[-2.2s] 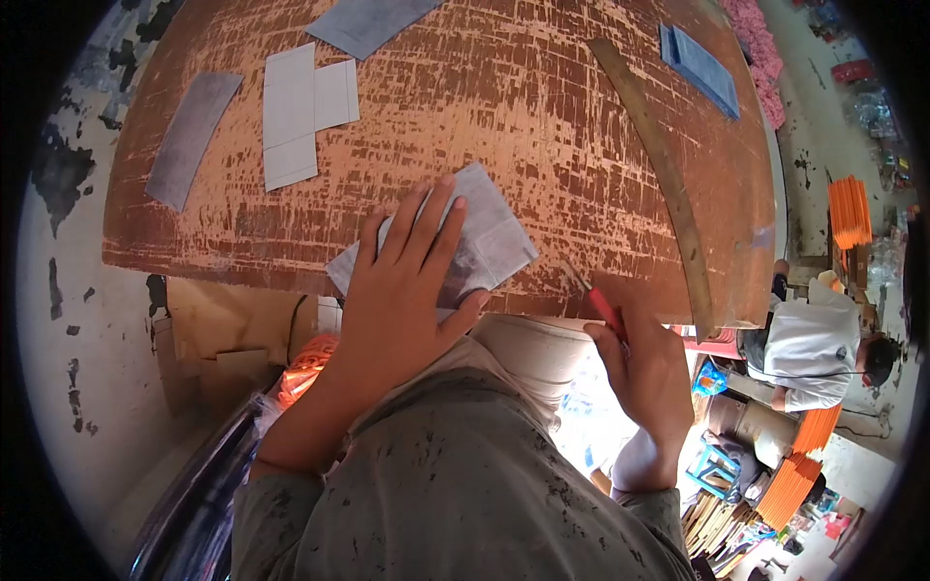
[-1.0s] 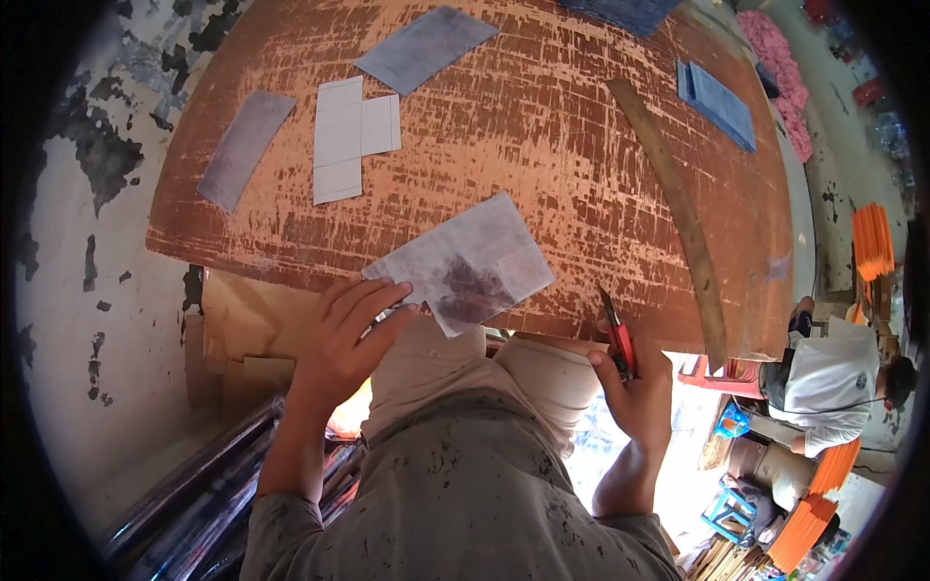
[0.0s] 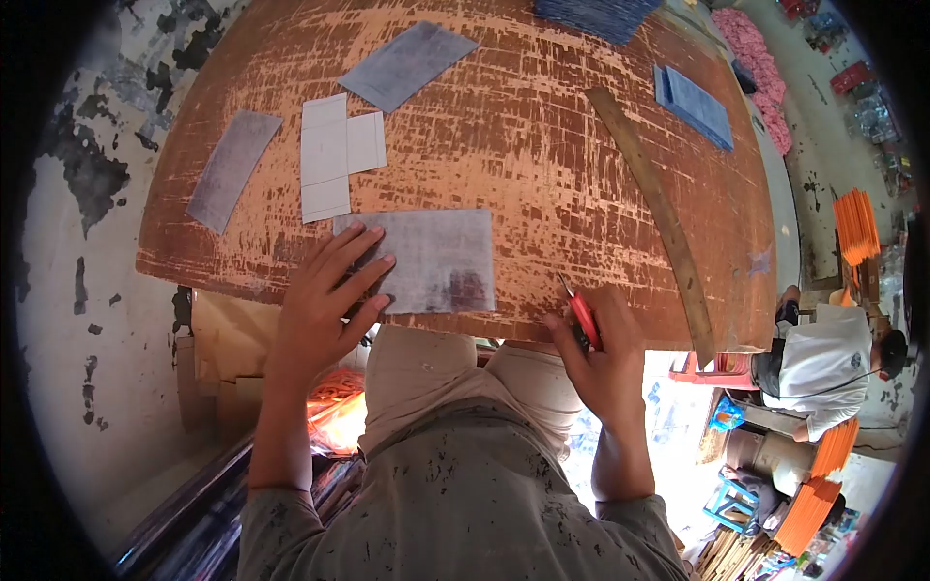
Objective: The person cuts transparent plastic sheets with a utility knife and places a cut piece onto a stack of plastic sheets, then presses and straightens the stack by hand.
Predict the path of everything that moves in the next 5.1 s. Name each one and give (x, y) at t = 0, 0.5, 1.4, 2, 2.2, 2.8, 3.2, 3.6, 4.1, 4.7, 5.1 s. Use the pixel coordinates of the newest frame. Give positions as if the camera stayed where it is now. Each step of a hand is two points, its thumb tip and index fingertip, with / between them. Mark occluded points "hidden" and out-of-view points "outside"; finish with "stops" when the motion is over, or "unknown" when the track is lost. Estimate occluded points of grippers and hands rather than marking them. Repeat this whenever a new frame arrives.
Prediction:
red utility knife: (581, 312) (531, 261) (596, 350) (584, 344) (583, 346) (653, 369) (746, 367) (716, 381) (575, 398) (570, 412) (567, 416)
clear cut plastic sheet: hidden hidden (524, 350) (498, 360) (501, 358) (525, 364) (505, 369) (518, 370) (521, 398) (525, 416) (530, 413)
left hand: (382, 298)/(386, 262) (389, 332)/(376, 283) (497, 411)/(517, 393) (505, 381)/(504, 364) (505, 386)/(481, 319) (510, 387)/(506, 384) (478, 368)/(482, 368) (493, 371)/(500, 367) (485, 381)/(496, 383) (527, 382)/(518, 393) (534, 386)/(522, 400)
right hand: (554, 323)/(571, 298) (517, 275)/(528, 244) (561, 375)/(560, 380) (536, 391)/(560, 379) (529, 393)/(558, 377) (596, 352)/(625, 361) (707, 352)/(720, 348) (675, 377)/(681, 357) (592, 408)/(554, 389) (565, 417)/(543, 399) (567, 419)/(546, 410)

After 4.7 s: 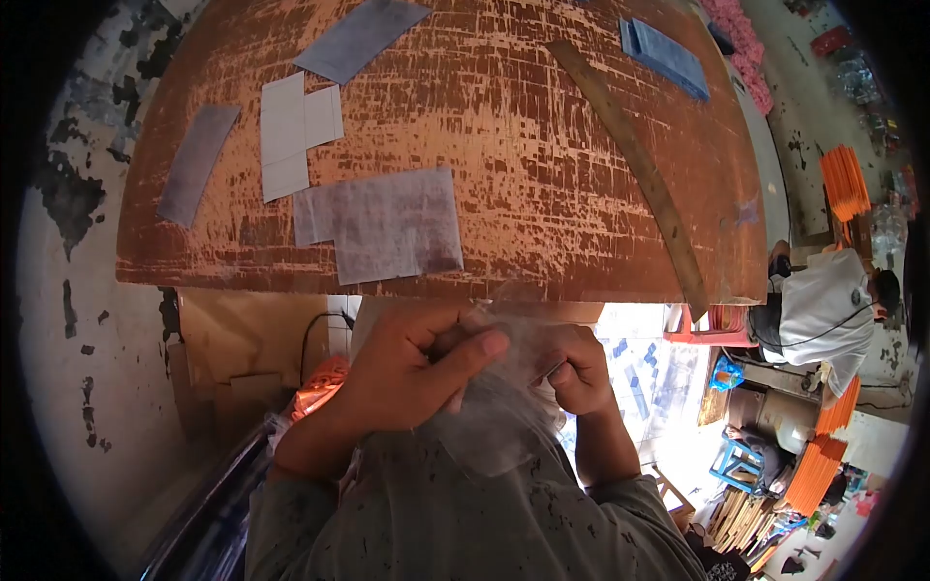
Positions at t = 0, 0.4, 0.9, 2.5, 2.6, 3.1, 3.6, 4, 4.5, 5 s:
red utility knife: (552, 372) (549, 376) (577, 346) (542, 357) stops
clear cut plastic sheet: (501, 378) (506, 374) (508, 375) (508, 362) (507, 362) (505, 361) (504, 358) (503, 354) (507, 348) (511, 350)
right hand: (546, 377)/(522, 359) (548, 378)/(527, 372) (577, 350)/(527, 338) (541, 365)/(510, 360) (540, 366)/(510, 361) (534, 365)/(507, 359) (534, 366)/(508, 361) (534, 365)/(512, 347) (513, 348)/(503, 326) (506, 345)/(501, 326)

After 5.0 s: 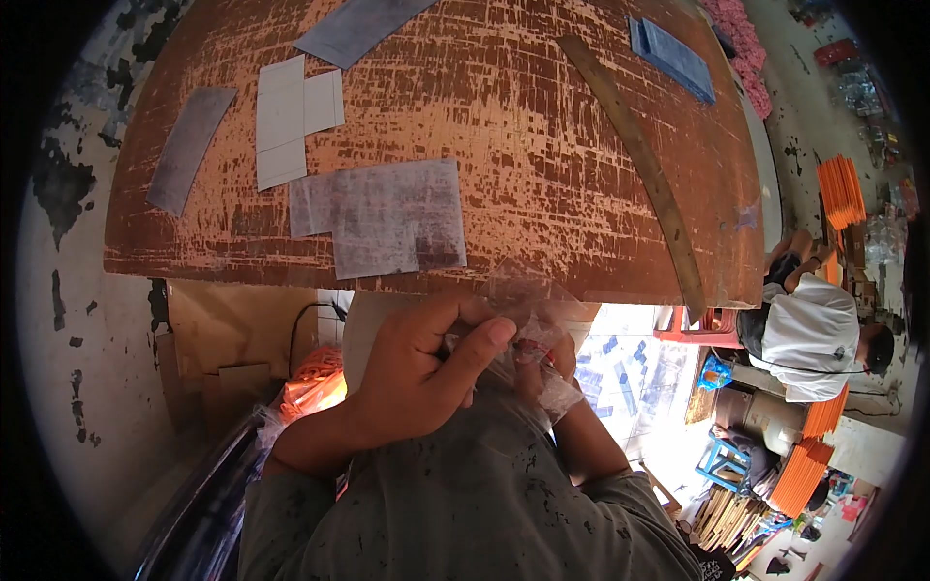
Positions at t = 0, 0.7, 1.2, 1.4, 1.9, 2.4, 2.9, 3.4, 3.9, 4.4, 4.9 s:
red utility knife: (539, 354) (541, 352) (544, 349) (542, 346) (540, 346) (551, 352) (547, 360) (543, 362) (545, 366) (571, 347) (580, 338)
clear cut plastic sheet: (516, 352) (517, 354) (514, 345) (509, 345) (499, 353) (504, 360) (514, 342) (515, 339) (517, 342) (517, 341) (511, 332)
left hand: (500, 326)/(489, 338) (501, 328)/(493, 336) (503, 326)/(490, 338) (497, 323)/(483, 336) (488, 326)/(462, 343) (499, 327)/(487, 340) (502, 321)/(492, 337) (493, 325)/(489, 339) (504, 325)/(494, 341) (497, 327)/(481, 336) (498, 335)/(479, 326)
right hand: (508, 344)/(504, 326) (538, 363)/(512, 340) (525, 363)/(517, 348) (520, 361)/(517, 345) (517, 361)/(529, 351) (532, 370)/(529, 344) (529, 370)/(521, 359) (532, 374)/(507, 366) (530, 371)/(524, 365) (575, 370)/(533, 353) (529, 346)/(536, 338)

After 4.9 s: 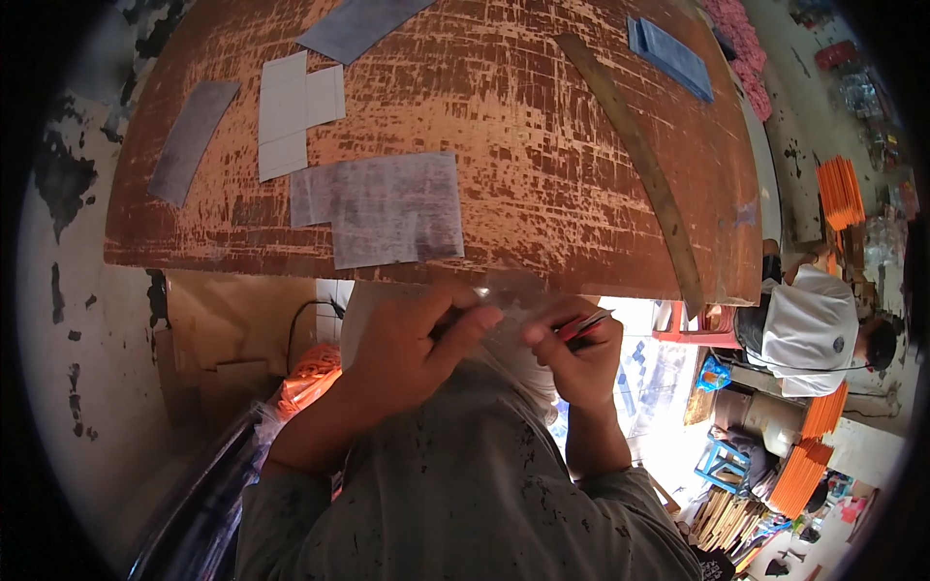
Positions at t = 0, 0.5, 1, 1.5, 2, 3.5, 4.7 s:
red utility knife: (577, 328) (587, 325) (607, 311) (634, 286) (640, 287) (461, 228) (460, 228)
clear cut plastic sheet: (509, 322) (509, 331) (498, 266) (307, 113) (505, 63) (492, 71) (492, 71)
left hand: (494, 322)/(476, 314) (496, 306)/(485, 312) (434, 316)/(439, 291) (249, 91)/(261, 64) (452, 49)/(452, 27) (424, 250)/(404, 163) (411, 241)/(407, 161)
right hand: (526, 336)/(533, 328) (537, 343)/(534, 323) (553, 312)/(562, 292) (591, 282)/(595, 268) (600, 286)/(598, 272) (470, 240)/(483, 218) (488, 238)/(487, 223)

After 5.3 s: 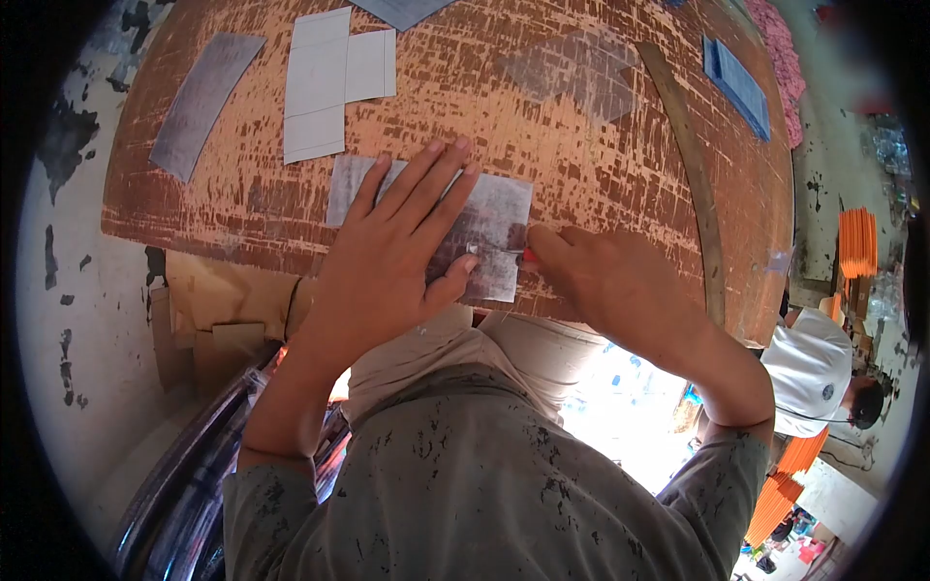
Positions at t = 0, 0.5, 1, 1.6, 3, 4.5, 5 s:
red utility knife: (527, 256) (539, 257) (553, 258) (572, 263) (533, 253) (547, 259) (576, 264)
right hand: (559, 278)/(552, 252) (563, 291)/(567, 255) (574, 280)/(582, 260) (586, 281)/(596, 264) (556, 280)/(560, 246) (566, 278)/(579, 261) (590, 284)/(602, 268)

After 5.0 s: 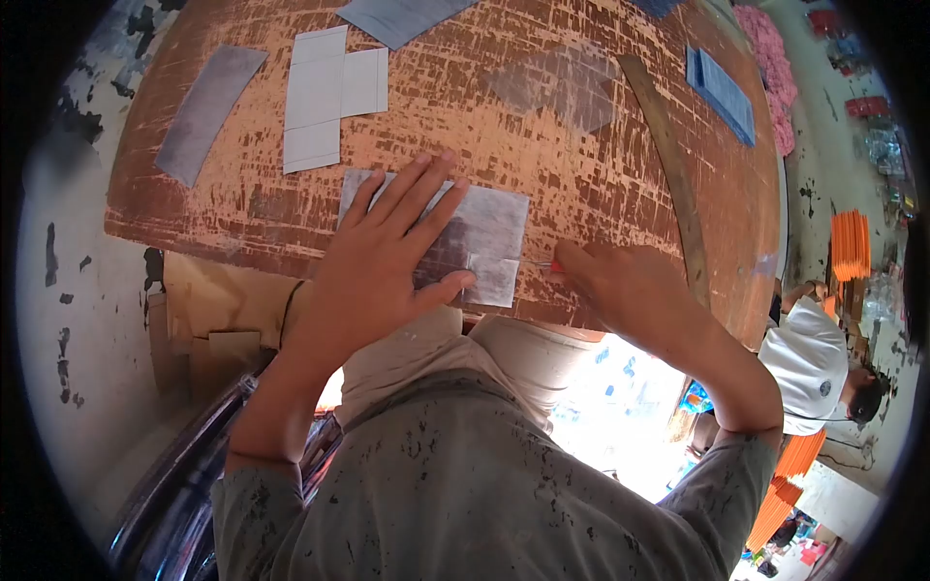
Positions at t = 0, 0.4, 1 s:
red utility knife: (555, 267) (562, 276) (523, 304)
right hand: (569, 286)/(580, 270) (585, 294)/(586, 276) (529, 320)/(551, 314)

